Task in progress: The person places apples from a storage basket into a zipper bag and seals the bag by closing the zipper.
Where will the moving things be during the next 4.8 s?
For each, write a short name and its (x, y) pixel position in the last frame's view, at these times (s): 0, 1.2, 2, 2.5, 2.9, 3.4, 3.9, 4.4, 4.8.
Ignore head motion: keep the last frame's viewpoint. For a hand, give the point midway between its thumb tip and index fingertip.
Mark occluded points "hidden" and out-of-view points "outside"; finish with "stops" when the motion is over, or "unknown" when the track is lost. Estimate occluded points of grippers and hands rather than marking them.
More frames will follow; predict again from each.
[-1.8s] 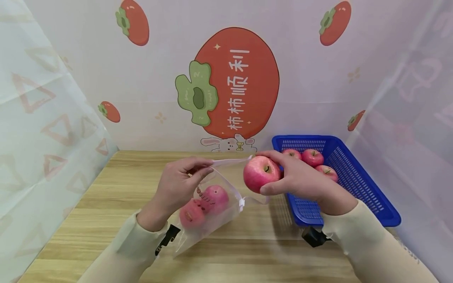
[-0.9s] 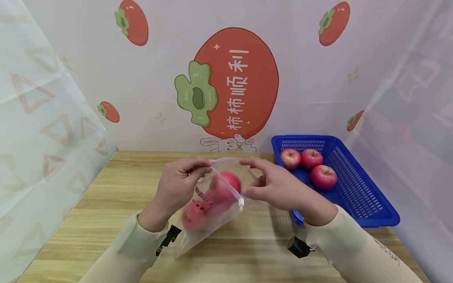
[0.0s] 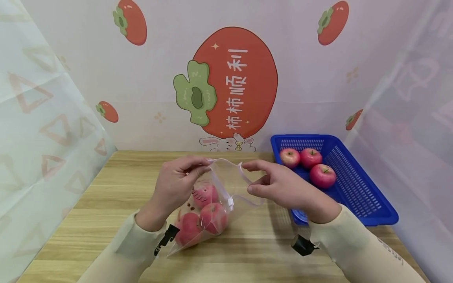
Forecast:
red apple: (323, 175) (313, 178) (297, 181) (296, 180) (298, 174) (299, 158) (269, 166) (241, 178) (223, 194)
right hand: (245, 178) (324, 164) (297, 179) (294, 180) (297, 173) (299, 156) (269, 165) (239, 175) (233, 176)

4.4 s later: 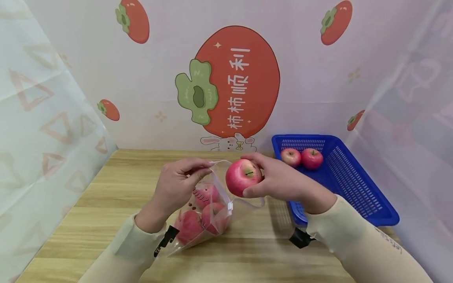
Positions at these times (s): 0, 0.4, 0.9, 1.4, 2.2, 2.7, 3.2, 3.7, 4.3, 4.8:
red apple: (243, 178) (224, 192) (234, 206) stops
red apple: (311, 158) (311, 158) (311, 158) (311, 158) (311, 158) (313, 162) (312, 168) (304, 174) (296, 176) (295, 178)
right hand: (241, 175) (235, 175) (239, 177) (272, 153) (327, 153) (329, 156) (327, 161) (314, 175) (300, 177) (294, 178)

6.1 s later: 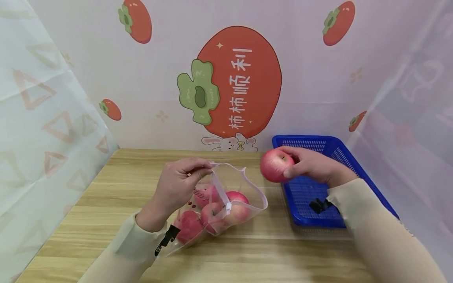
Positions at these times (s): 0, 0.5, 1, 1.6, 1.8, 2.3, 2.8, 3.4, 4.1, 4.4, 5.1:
red apple: (277, 166) (239, 184) (210, 199) (196, 200) stops
red apple: (291, 158) (291, 158) (291, 158) (291, 158) (291, 158) (291, 158) (291, 164) (291, 171) (292, 174) (293, 174) (294, 161)
right hand: (276, 166) (237, 184) (232, 184) (235, 182) (253, 163) (302, 151) unknown

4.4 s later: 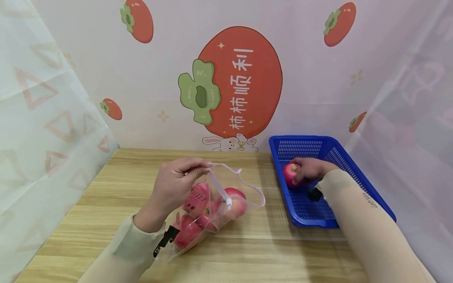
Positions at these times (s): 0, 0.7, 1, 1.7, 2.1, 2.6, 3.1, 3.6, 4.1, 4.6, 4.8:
clear zipper bag: (211, 208) (210, 207) (211, 207) (210, 208) (209, 210) (209, 208) (211, 208) (215, 209) (222, 209) (230, 208) (227, 206)
red apple: (233, 203) (233, 203) (233, 203) (233, 203) (233, 203) (233, 203) (233, 203) (233, 221) hidden hidden hidden
red apple: (293, 175) (294, 161) (280, 154) (240, 180) (233, 181) (206, 200) (206, 200) (201, 206) hidden hidden hidden
left hand: (210, 170) (209, 169) (209, 169) (210, 170) (210, 170) (209, 170) (209, 171) (204, 170) (188, 185) (198, 220) (181, 204)
right hand: (292, 175) (294, 157) (279, 153) (237, 178) (231, 179) (236, 175) (238, 178) (246, 186) (258, 180) (264, 178) (276, 171)

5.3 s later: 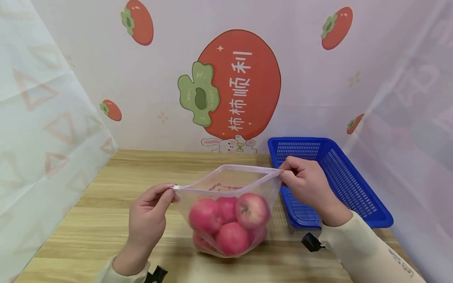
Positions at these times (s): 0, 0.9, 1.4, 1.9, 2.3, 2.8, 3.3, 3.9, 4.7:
clear zipper bag: (228, 211) (225, 209) (223, 219) (223, 227) (222, 225) (221, 222) (223, 219) (218, 213) (215, 204)
left hand: (174, 190) (182, 185) (203, 195) (209, 202) (200, 201) (192, 197) (182, 186) (168, 178) (162, 169)
right hand: (284, 175) (277, 168) (218, 203) (213, 204) (219, 202) (226, 201) (239, 194) (257, 189) (269, 178)

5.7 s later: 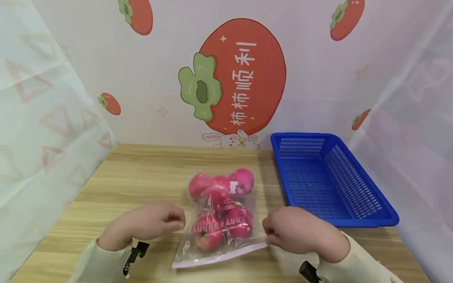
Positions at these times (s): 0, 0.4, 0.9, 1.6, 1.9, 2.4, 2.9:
clear zipper bag: (221, 218) (224, 213) (227, 215) (230, 197) (230, 196) (231, 194) (232, 193)
right hand: (266, 237) (241, 225) (246, 230) (250, 214) stops

